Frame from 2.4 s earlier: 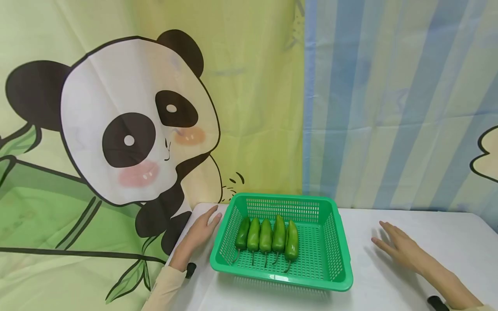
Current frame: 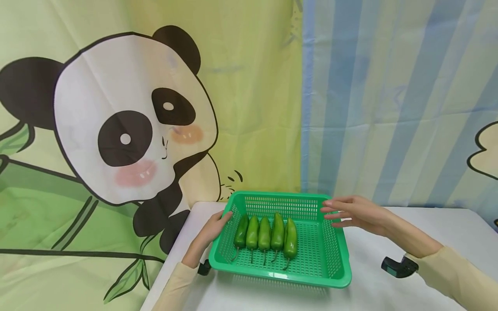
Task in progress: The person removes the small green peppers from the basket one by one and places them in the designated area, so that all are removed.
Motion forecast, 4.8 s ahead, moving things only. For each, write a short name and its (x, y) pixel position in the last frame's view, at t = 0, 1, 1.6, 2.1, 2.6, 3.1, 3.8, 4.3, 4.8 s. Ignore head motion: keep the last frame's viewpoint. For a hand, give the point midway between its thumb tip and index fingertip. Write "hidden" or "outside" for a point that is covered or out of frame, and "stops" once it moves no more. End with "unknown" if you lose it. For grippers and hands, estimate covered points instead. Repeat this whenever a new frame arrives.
right hand: (326, 204) (293, 214) (288, 221) (288, 224) (287, 225) (287, 225) (287, 226) (286, 221) (288, 216)

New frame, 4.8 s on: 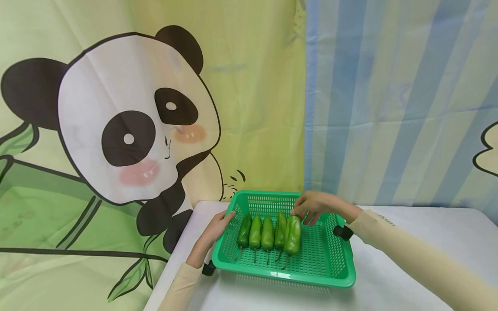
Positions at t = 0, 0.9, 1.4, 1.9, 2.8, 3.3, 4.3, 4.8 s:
green pepper: (293, 235) (314, 230) (337, 230) (366, 242) (371, 248) (369, 247) (363, 242) (363, 242)
right hand: (291, 216) (314, 209) (335, 210) (360, 219) (364, 230) (364, 229) (353, 213) (343, 201)

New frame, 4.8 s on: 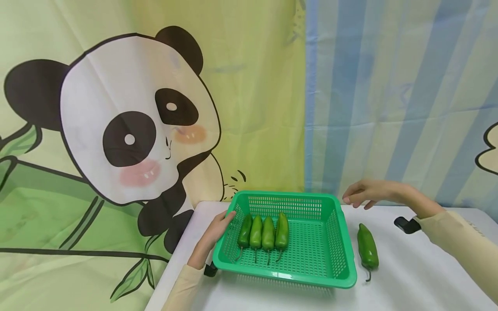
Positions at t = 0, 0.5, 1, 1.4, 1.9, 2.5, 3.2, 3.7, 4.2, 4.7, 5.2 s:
green pepper: (282, 232) (282, 232) (282, 232) (282, 232) (281, 234) (284, 237) (282, 243) (284, 238) (289, 229) (304, 228) (324, 226)
right hand: (343, 201) (319, 201) (294, 212) (286, 220) (280, 218) (281, 223) (279, 224) (285, 222) (295, 216) (308, 211) (325, 204)

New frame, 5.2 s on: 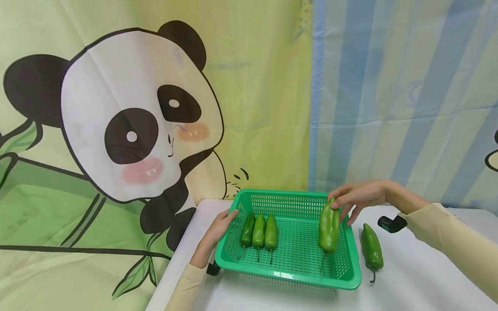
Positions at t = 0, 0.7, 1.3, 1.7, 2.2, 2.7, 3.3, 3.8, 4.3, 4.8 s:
green pepper: (328, 226) (369, 240) (401, 264) (400, 265) (395, 256) (392, 254) (393, 255) (391, 251) stops
right hand: (329, 204) (372, 219) (399, 242) (400, 245) (392, 238) (386, 237) (385, 237) (384, 235) (382, 224) (375, 212)

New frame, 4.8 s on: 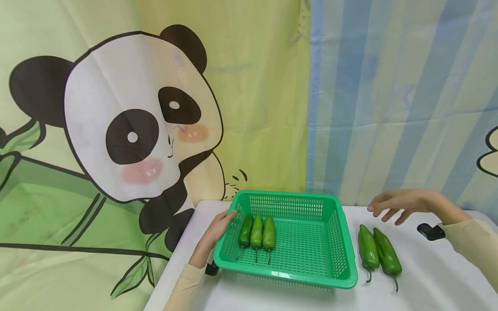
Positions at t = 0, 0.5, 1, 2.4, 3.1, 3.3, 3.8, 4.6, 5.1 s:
right hand: (371, 213) (353, 207) (335, 204) (274, 220) (268, 221) (268, 220) (268, 224) (274, 220) (274, 219)

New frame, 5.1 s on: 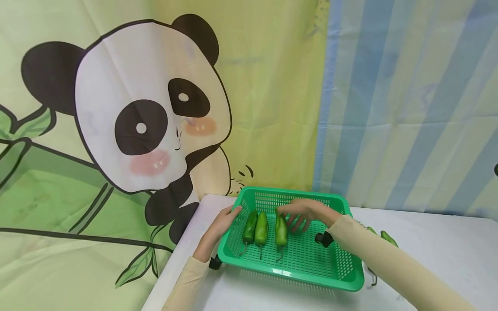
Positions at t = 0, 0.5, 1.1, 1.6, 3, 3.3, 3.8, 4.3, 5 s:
green pepper: (281, 229) (288, 225) (302, 217) (321, 217) (418, 254) (413, 256) (409, 257) stops
right hand: (279, 218) (287, 212) (303, 204) (322, 200) (415, 241) (412, 242) (406, 244) (403, 244) (398, 227)

